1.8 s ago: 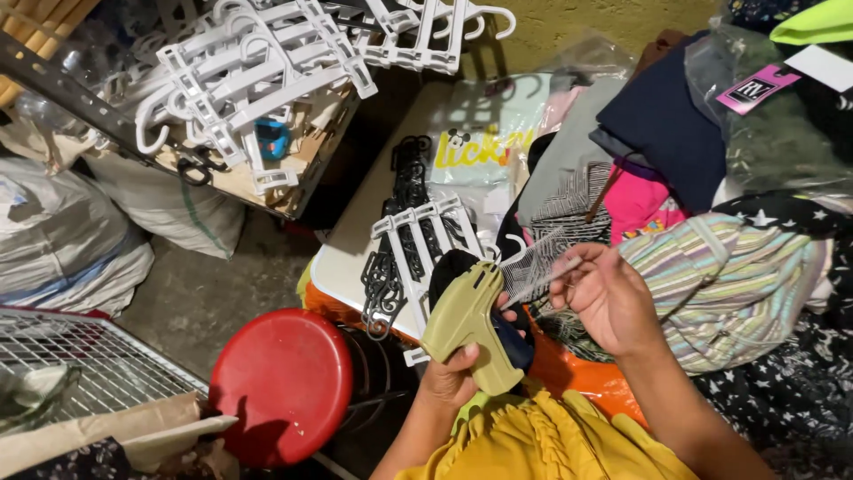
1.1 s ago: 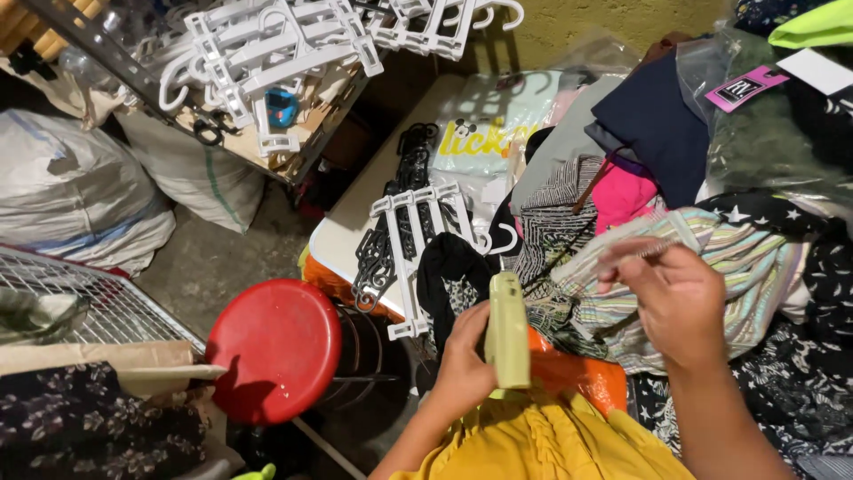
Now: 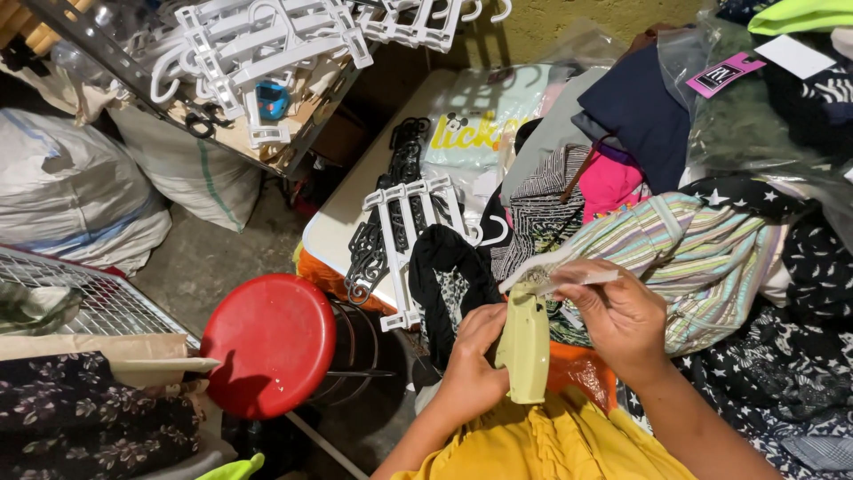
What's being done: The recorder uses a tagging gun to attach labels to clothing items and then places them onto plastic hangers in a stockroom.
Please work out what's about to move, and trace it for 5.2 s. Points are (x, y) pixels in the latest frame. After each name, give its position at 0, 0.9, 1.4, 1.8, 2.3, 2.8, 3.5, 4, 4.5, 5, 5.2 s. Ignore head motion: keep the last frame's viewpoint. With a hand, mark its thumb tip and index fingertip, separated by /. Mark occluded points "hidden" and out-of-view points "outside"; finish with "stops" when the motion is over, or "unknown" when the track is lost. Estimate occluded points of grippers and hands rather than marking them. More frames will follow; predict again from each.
pale green tagging gun: (526, 347) (529, 358) (530, 355) (533, 361) (539, 359) (544, 364) (547, 359) (550, 358) (540, 326) (530, 304) (521, 300)
strip of clear plastic tag fasteners: (557, 272) (545, 295) (537, 281) (546, 290) (545, 274) (544, 284) (547, 276) (552, 281) (520, 258) (523, 246) (514, 244)
left hand: (522, 362)/(517, 308) (531, 375)/(522, 313) (535, 381)/(522, 321) (534, 382)/(524, 324) (530, 380)/(522, 325) (545, 386)/(532, 330) (549, 385)/(541, 329) (534, 388)/(529, 331) (541, 366)/(517, 312) (515, 358)/(499, 296) (496, 347)/(491, 293)
right hand: (569, 286)/(565, 271) (548, 299)/(556, 288) (554, 301)/(561, 265) (547, 304)/(553, 295) (551, 302)/(546, 297) (554, 300)/(553, 299) (554, 301)/(555, 295) (558, 299)/(555, 300) (543, 384)/(540, 337) (523, 313)/(497, 293) (516, 311)/(493, 292)

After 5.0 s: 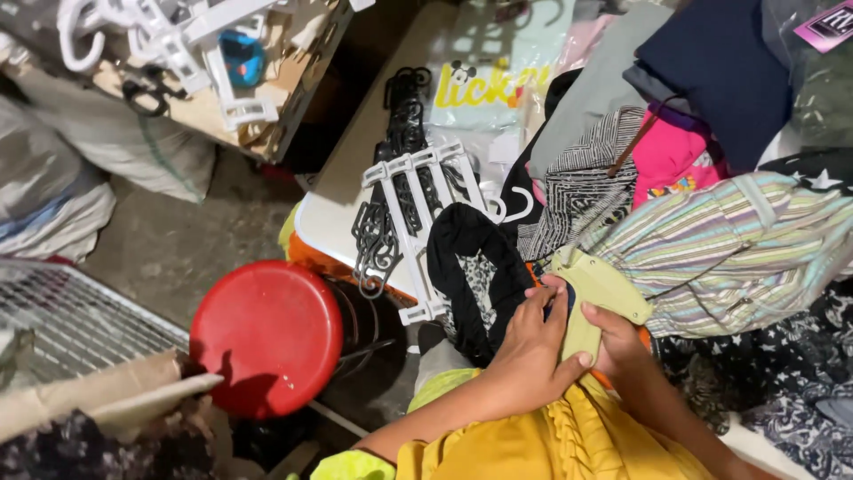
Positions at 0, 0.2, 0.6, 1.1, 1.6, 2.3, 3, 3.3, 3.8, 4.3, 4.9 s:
pale green tagging gun: (596, 296) (585, 292) (642, 281) (582, 295) (579, 269) (594, 252) (591, 254) (599, 258) (604, 257) (596, 238) (598, 310)
strip of clear plastic tag fasteners: (584, 229) (573, 227) (578, 227) (583, 226) (583, 197) (577, 177) (568, 186) (589, 186) (604, 177) (584, 160) (561, 237)
leopard-print garment with black waistband: (476, 277) (476, 277) (491, 273) (498, 271) (492, 276) (504, 285) (508, 292) (513, 285) (512, 288) (513, 287) (499, 287)
pink and white label tag: hidden hidden hidden hidden hidden hidden hidden (507, 243) (485, 215) (465, 189) (465, 189)
left hand: (587, 359)/(560, 289) (564, 350)/(551, 287) (470, 250)/(468, 233) (468, 215)/(477, 210) (483, 223)/(500, 232) (491, 244)/(502, 237) (504, 250)/(512, 262) (491, 230)/(504, 236) (472, 219)/(440, 190) (519, 252)/(527, 267) (508, 247)/(517, 259)
right hand: (588, 306)/(548, 281) (579, 303)/(542, 280) (625, 294)/(603, 274) (558, 304)/(551, 284) (547, 282)/(535, 247) (561, 267)/(560, 247) (555, 270)/(556, 244) (562, 272)/(569, 248) (572, 269)/(570, 246) (563, 253)/(565, 232) (567, 324)/(559, 300)

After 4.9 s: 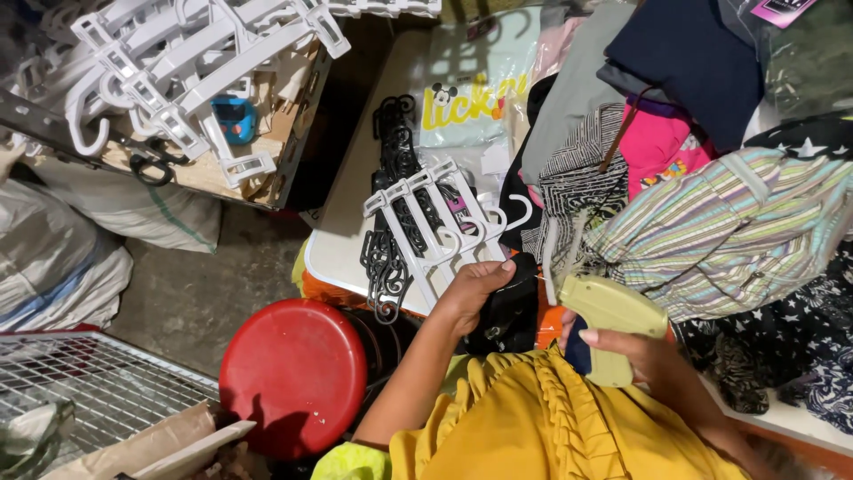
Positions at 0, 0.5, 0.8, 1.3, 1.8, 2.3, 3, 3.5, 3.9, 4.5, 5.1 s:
pale green tagging gun: (612, 317) (612, 317) (586, 320) (559, 329) (591, 333) (586, 330) (578, 337) (590, 357) (576, 341) (583, 340) (585, 337)
strip of clear plastic tag fasteners: (562, 249) (565, 250) (550, 258) (548, 316) (584, 314) (598, 318) (575, 319) (580, 336) (556, 321) (562, 315) (563, 315)
leopard-print garment with black waistband: (509, 304) (515, 319) (539, 338) (535, 305) (536, 308) (545, 294) (529, 310) (533, 322) (530, 307) stops
pink and white label tag: (456, 204) (456, 204) (456, 204) (456, 204) (456, 204) (456, 204) (456, 204) hidden hidden hidden (444, 192)
left hand: (511, 266)/(522, 276) (525, 280)/(527, 290) (537, 317)/(530, 273) (525, 337)/(511, 286) (529, 331)/(521, 280) (518, 318)/(520, 275) (446, 250)/(446, 232) (469, 215)/(461, 203) (464, 216)/(459, 208) (467, 209)/(465, 198) (460, 223)/(461, 202)
right hand: (583, 337)/(571, 312) (591, 334)/(570, 319) (571, 344)/(558, 314) (530, 335)/(524, 319) (553, 346)/(541, 313) (549, 345)/(555, 326) (548, 331)/(554, 320) (556, 351)/(559, 331) (546, 332)/(556, 313) (552, 329)/(563, 309) (554, 329)/(562, 309)

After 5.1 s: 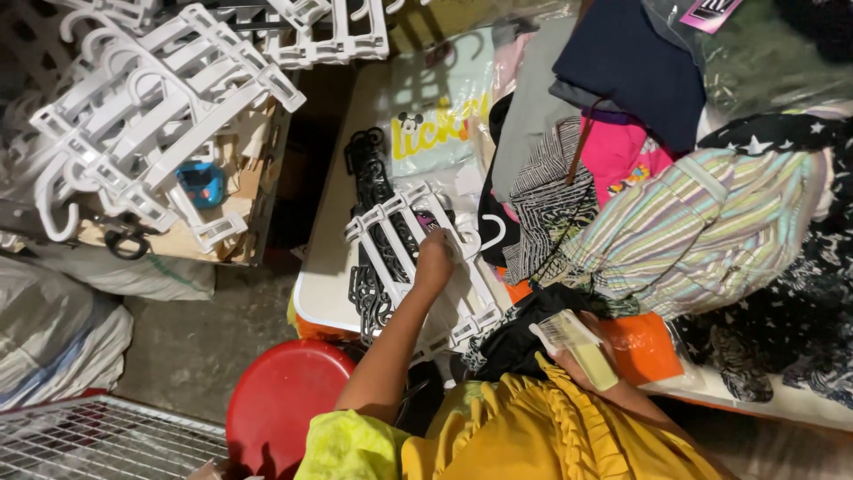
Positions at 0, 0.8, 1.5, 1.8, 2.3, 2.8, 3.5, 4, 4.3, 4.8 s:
pale green tagging gun: (586, 352) (587, 348) (555, 358) (546, 364) (552, 351) (553, 351) (546, 350) (544, 353) (546, 350) (532, 351)
strip of clear plastic tag fasteners: (561, 332) (559, 325) (535, 328) (528, 328) (545, 301) (544, 298) (535, 297) (531, 299) (537, 294) (528, 285)
leopard-print garment with black waistband: (524, 335) (528, 333) (502, 332) (492, 342) (501, 338) (503, 336) (496, 338) (496, 341) (501, 339) (491, 329)
pink and white label tag: (428, 224) (423, 235) (473, 307) (460, 323) (458, 337) (466, 313) (471, 302) (469, 311) (479, 316) (469, 306)
left hand: (449, 251)/(447, 231) (419, 245)/(419, 244) (471, 324)/(470, 304) (462, 323)/(463, 313) (472, 322)/(472, 311) (454, 306)/(458, 298) (467, 310)/(463, 305) (464, 318)/(460, 314) (472, 326)/(470, 323) (481, 335)/(463, 305)
right hand: (554, 348)/(559, 326) (550, 341)/(557, 319) (524, 358)/(524, 325) (516, 362)/(517, 330) (539, 351)/(531, 324) (542, 351)/(536, 321) (536, 349)/(530, 319) (531, 352)/(526, 320) (533, 350)/(529, 320) (527, 345)/(520, 313)

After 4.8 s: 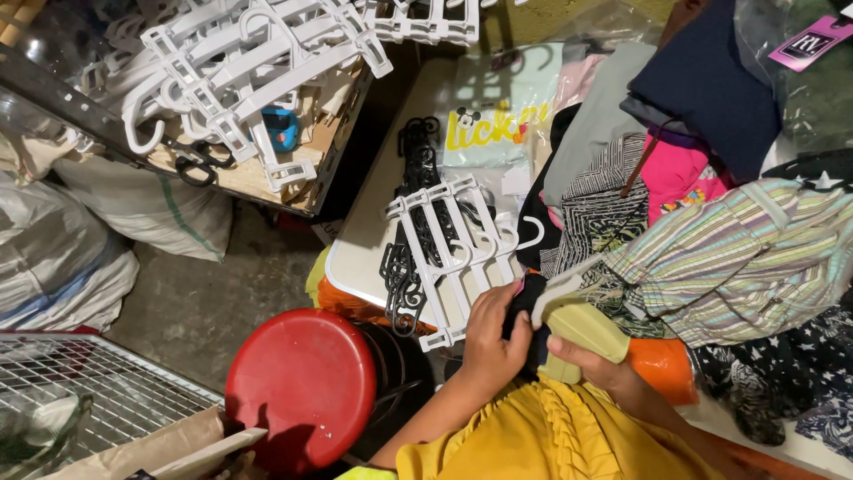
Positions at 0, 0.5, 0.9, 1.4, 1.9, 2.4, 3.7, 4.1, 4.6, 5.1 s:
pale green tagging gun: (582, 335) (573, 330) (594, 285) (514, 206) (526, 223) stops
strip of clear plastic tag fasteners: (566, 284) (552, 290) (547, 236) hidden hidden hidden hidden hidden hidden hidden
leopard-print garment with black waistband: (528, 316) (522, 318) (475, 327) (475, 333) (491, 371) (516, 411) (486, 454) outside outside (485, 418)
pink and white label tag: (518, 285) (480, 278) (460, 274) (463, 292) (475, 347) hidden hidden hidden hidden hidden
left hand: (525, 316)/(516, 282) (508, 309)/(515, 287) (450, 289)/(450, 272) (460, 308)/(461, 286) (476, 371)/(461, 347) outside outside outside outside outside
right hand: (556, 341)/(552, 310) (543, 338)/(538, 329) (575, 313)/(568, 296) (516, 238)/(534, 207) (493, 377)/(485, 354) (584, 251)/(559, 240) (487, 204)/(486, 190) outside (515, 351)/(489, 358) (558, 207)/(539, 204)

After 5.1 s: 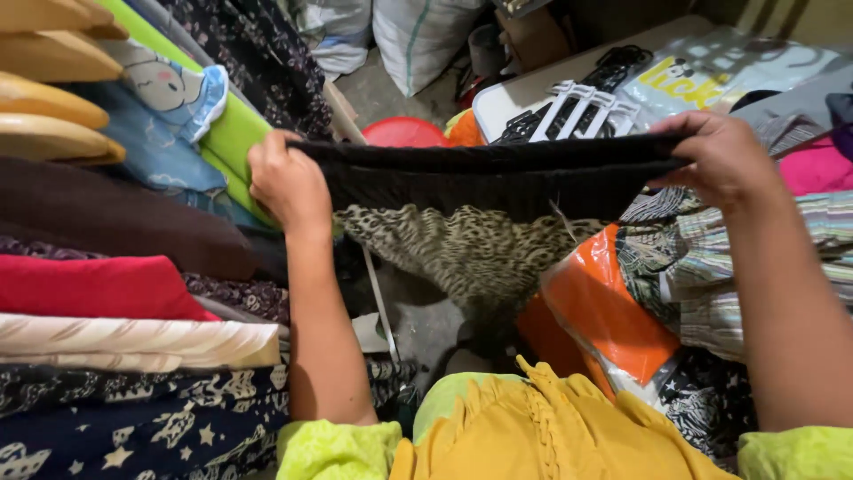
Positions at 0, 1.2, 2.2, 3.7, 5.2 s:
leopard-print garment with black waistband: (480, 220) (508, 200) (495, 226) (504, 274) (484, 242)
bunch of white plastic clip hangers: (582, 113) (582, 113) (582, 113) (582, 113) (539, 85)
left hand: (286, 147)/(296, 139) (369, 223)/(377, 182) (336, 224)/(331, 207) (394, 239)/(406, 226) (493, 217)/(497, 224)
right hand: (667, 149)/(654, 134) (676, 82)/(654, 54) (710, 110)/(687, 90) (624, 277)/(609, 277) (535, 234)/(542, 233)

